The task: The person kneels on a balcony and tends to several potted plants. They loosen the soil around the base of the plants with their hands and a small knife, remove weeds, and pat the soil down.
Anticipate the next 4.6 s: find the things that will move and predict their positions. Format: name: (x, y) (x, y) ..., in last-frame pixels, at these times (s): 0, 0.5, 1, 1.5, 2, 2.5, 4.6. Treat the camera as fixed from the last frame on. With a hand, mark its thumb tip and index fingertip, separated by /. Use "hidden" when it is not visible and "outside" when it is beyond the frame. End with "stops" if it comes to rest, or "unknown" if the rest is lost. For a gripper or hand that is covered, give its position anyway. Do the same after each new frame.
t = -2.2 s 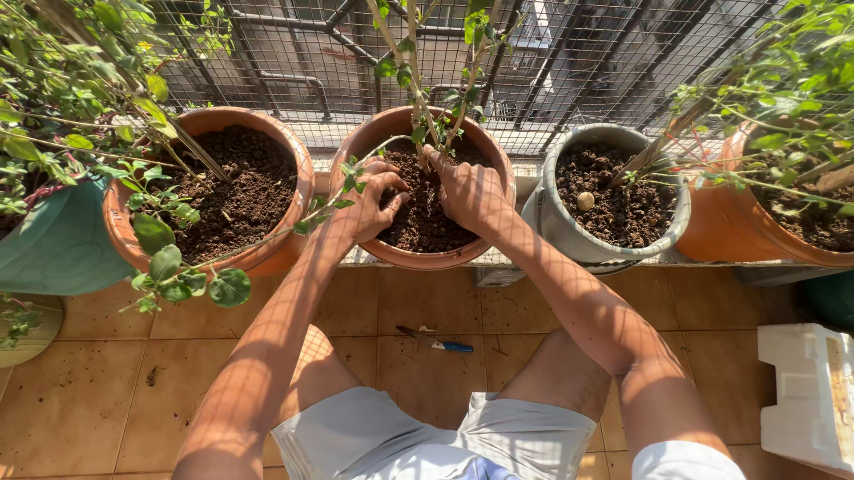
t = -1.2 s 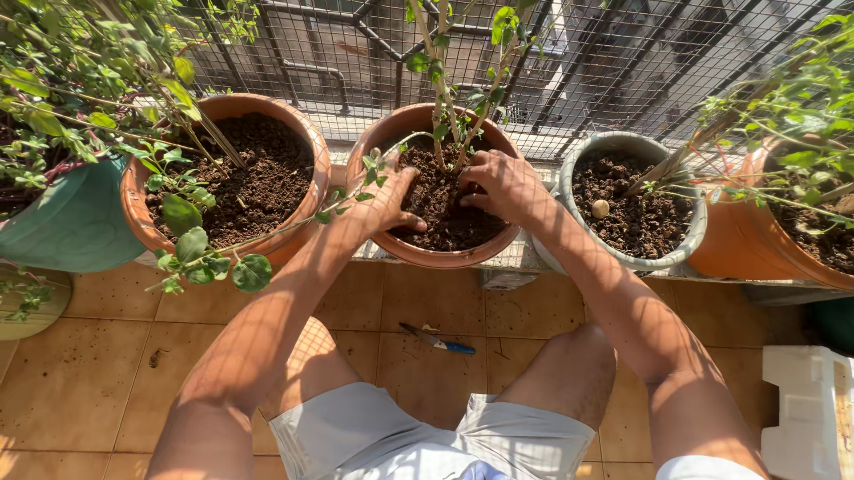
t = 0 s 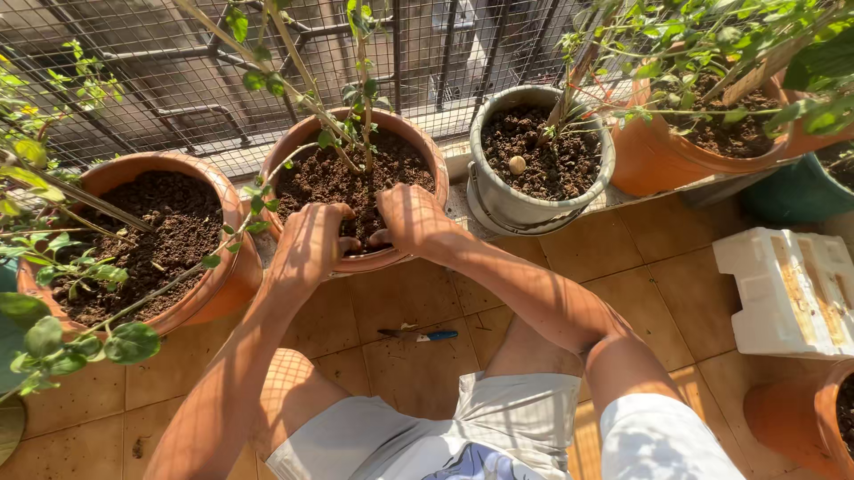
small knife with blue handle: (419, 336) (419, 336) (419, 336) (419, 336) (419, 336) (419, 336) (528, 293)
left hand: (344, 229)/(343, 209) (335, 207)/(335, 205) (348, 201)/(337, 195) (333, 200)/(337, 192) (320, 201)/(328, 189) (336, 223)/(335, 209) unknown
right hand: (372, 225)/(403, 187) (393, 207)/(379, 195) (391, 189)/(410, 188) (391, 178)/(417, 186) (358, 236)/(345, 216) (359, 197)/(371, 189) (527, 295)/(523, 303)

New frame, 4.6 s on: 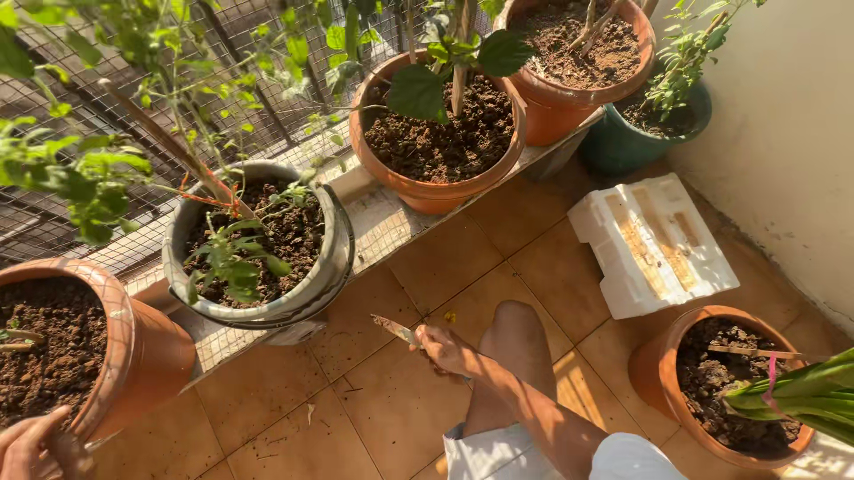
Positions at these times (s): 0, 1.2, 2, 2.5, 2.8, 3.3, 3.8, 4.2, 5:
small knife with blue handle: (415, 340) (607, 76) (604, 89) (581, 105) (595, 96) (609, 82) (600, 36) (589, 62) (622, 13)
right hand: (419, 339)/(420, 346) (599, 79)/(608, 73) (574, 108)/(586, 103) (556, 117)/(571, 108) (565, 107)/(576, 108) (580, 82)/(585, 84) (574, 53)/(580, 52) (562, 81)/(569, 77) (601, 39)/(603, 38)

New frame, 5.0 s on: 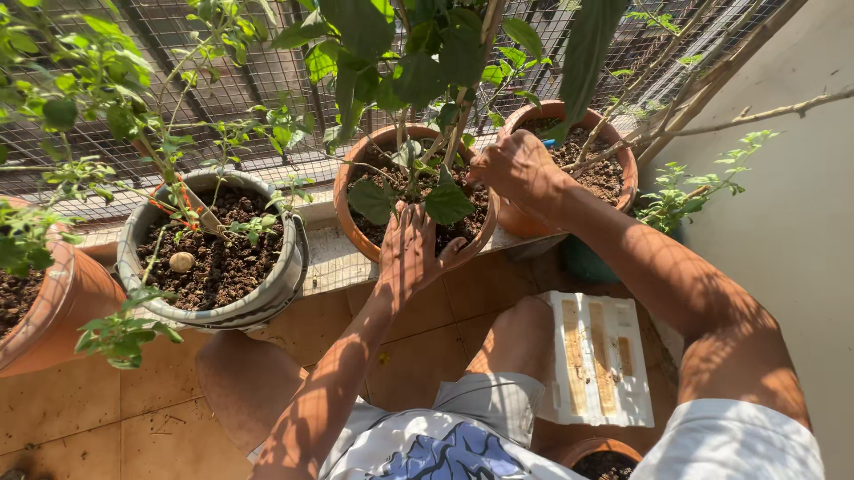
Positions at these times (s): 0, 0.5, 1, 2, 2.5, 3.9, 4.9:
small knife with blue handle: (510, 161) (497, 161) (502, 192) (477, 129) (492, 162) (509, 168) (515, 205)
left hand: (459, 242)/(430, 208) (464, 241)/(437, 208) (459, 237)/(438, 198) (461, 231)/(429, 201) (459, 235)/(436, 201) (464, 238)/(433, 208) (396, 224)/(397, 212)
right hand: (490, 176)/(494, 176) (466, 179)/(484, 175) (467, 183)/(483, 197) (463, 142)/(461, 140) (474, 167)/(478, 164) (494, 193)/(493, 184) (505, 226)/(512, 221)

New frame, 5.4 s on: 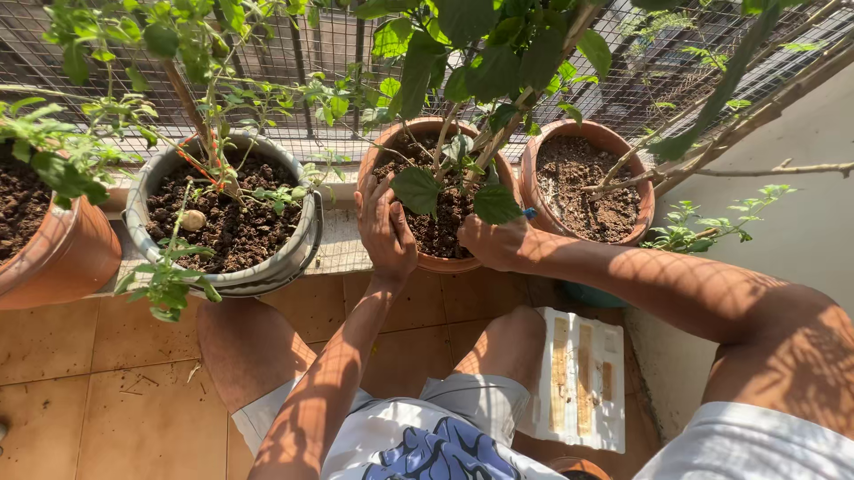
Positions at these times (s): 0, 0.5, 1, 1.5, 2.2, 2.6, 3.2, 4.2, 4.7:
small knife with blue handle: (499, 227) (508, 209) (504, 248) (458, 253) (462, 209) (430, 237) (449, 206) (442, 208) (530, 177)
left hand: (394, 204)/(396, 189) (397, 202)/(397, 191) (375, 207)/(376, 184) (367, 210)/(372, 179) (368, 204)/(376, 178) (360, 206)/(363, 176) (371, 201)/(367, 173) (386, 162)/(379, 134) (389, 179)/(394, 156)
right hand: (479, 243)/(467, 232) (489, 204)/(502, 206) (494, 252)/(494, 245) (442, 247)/(448, 242) (451, 195)/(462, 190) (421, 225)/(444, 218) (437, 194)/(440, 185) (407, 186)/(417, 178) (514, 179)/(516, 178)

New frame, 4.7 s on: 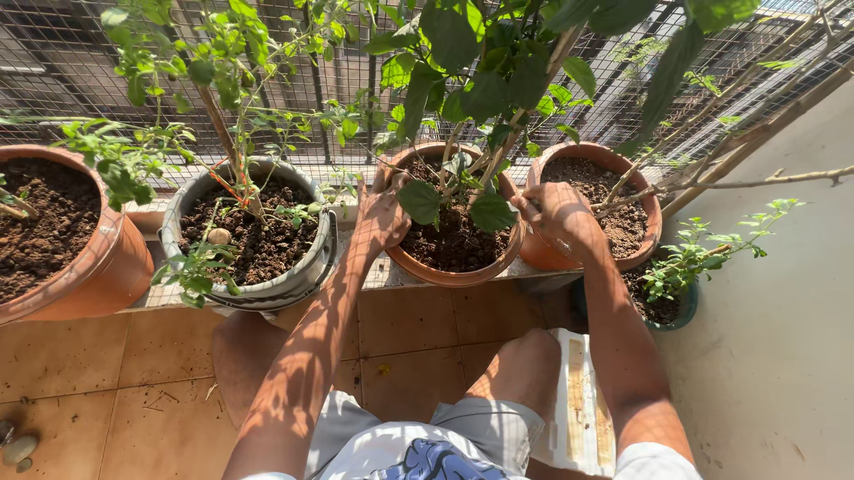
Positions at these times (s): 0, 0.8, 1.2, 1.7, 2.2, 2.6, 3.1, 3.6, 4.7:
small knife with blue handle: (531, 204) (489, 167) (506, 198) (510, 235) (503, 243) (500, 259) (421, 348) (419, 338) (419, 338)
left hand: (401, 210)/(406, 188) (398, 199)/(396, 200) (396, 208)/(392, 198) (438, 240)/(409, 208) (435, 243)/(407, 207) (404, 224)/(403, 214) (376, 220)/(367, 219) (396, 238)/(381, 239) (383, 221)/(385, 212)
right hand: (518, 207)/(521, 207) (478, 159)/(473, 150) (492, 194)/(504, 195) (502, 236)/(513, 248) (495, 238)/(506, 247) (506, 265)/(507, 279) (420, 356)/(426, 354) (432, 261)/(438, 250) (466, 232)/(465, 218)

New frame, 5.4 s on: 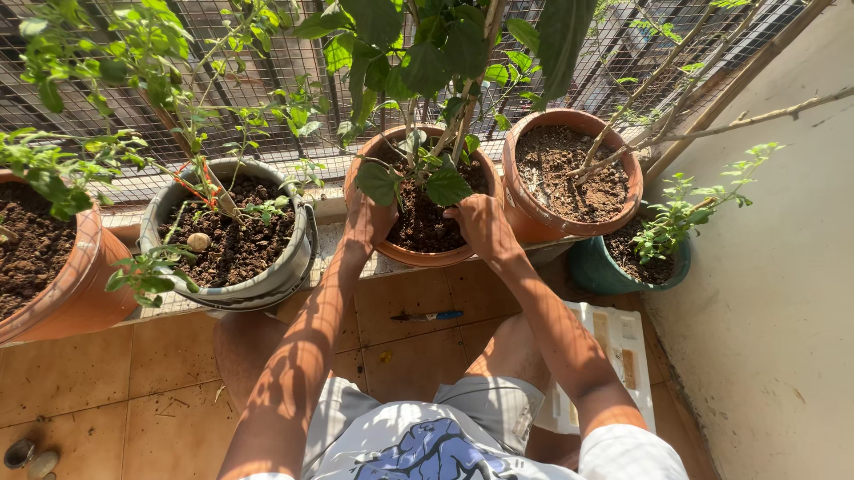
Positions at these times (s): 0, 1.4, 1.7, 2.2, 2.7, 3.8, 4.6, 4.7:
left hand: (392, 199)/(392, 188) (397, 177)/(401, 163) (395, 188)/(396, 170) (401, 206)/(395, 186) (398, 207)/(390, 180) (429, 218)/(424, 200) (389, 193)/(387, 192) (387, 197)/(383, 197)
right hand: (453, 207)/(461, 203) (459, 164)/(452, 156) (474, 151)/(462, 140) (468, 154)/(467, 147) (469, 160)/(468, 141) (454, 234)/(462, 209) (474, 157)/(468, 135) (480, 158)/(471, 137)

